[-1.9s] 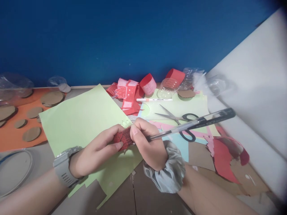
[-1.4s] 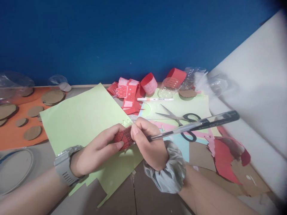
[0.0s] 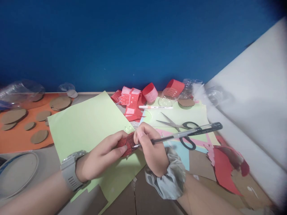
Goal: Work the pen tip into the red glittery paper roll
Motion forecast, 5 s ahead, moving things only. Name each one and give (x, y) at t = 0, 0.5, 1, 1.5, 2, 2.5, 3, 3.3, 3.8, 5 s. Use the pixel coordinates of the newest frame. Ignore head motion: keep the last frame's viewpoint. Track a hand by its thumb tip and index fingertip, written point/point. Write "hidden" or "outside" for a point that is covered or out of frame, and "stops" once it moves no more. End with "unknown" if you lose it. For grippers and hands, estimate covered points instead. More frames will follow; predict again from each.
black pen with clear barrel: (176, 136) (183, 152) (182, 146) (181, 148) (180, 147) stops
left hand: (127, 146)/(128, 151) (128, 150)/(126, 156) (129, 146)/(127, 158) (129, 147)/(126, 158) (129, 147)/(127, 158) (129, 147)/(125, 159) (128, 146)/(126, 158) (129, 147)/(127, 158) (129, 144)/(129, 155) (128, 144)/(127, 156)

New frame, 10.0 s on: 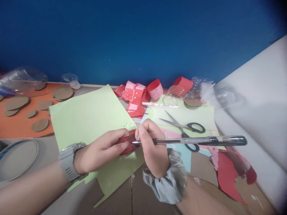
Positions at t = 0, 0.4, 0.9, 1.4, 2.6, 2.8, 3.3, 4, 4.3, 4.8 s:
black pen with clear barrel: (184, 141) (183, 144) (185, 145) (185, 147) (182, 146) (183, 147) stops
right hand: (140, 126)/(144, 141) (137, 127)/(144, 140) (137, 129)/(143, 141) stops

